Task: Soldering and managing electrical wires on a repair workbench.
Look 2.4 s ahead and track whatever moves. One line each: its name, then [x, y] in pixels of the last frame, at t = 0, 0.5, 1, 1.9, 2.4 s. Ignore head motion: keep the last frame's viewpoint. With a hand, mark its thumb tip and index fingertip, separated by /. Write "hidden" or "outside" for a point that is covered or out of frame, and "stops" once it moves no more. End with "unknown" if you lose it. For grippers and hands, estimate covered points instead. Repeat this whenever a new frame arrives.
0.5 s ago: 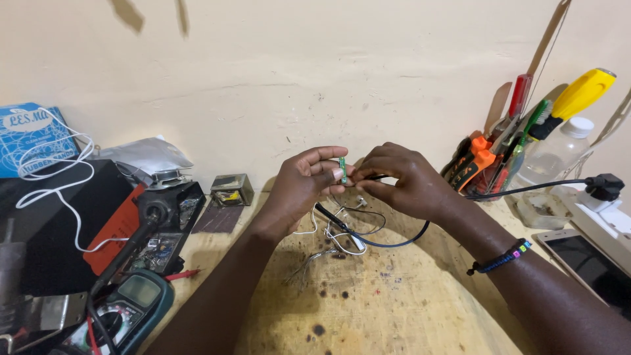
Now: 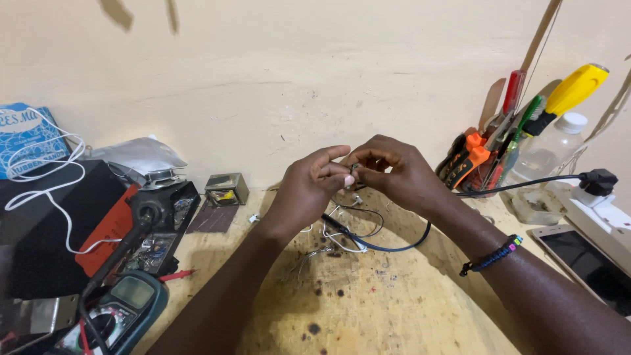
small green circuit board: [353, 171] [353, 168] [347, 161] [334, 158] [321, 152]
white earphone wire: [335, 227] [335, 227] [335, 227] [336, 218] [347, 201]
dark blue neckband cable: [396, 248] [396, 248] [396, 248] [381, 236] [389, 225]
left hand: [347, 179]/[350, 146] [351, 173]/[356, 166] [343, 169]/[347, 162] [334, 167]/[335, 162] [320, 162]/[319, 162]
right hand: [353, 175]/[347, 162] [356, 173]/[350, 161] [367, 159]/[359, 144] [356, 203]/[349, 194] [372, 162]/[369, 148]

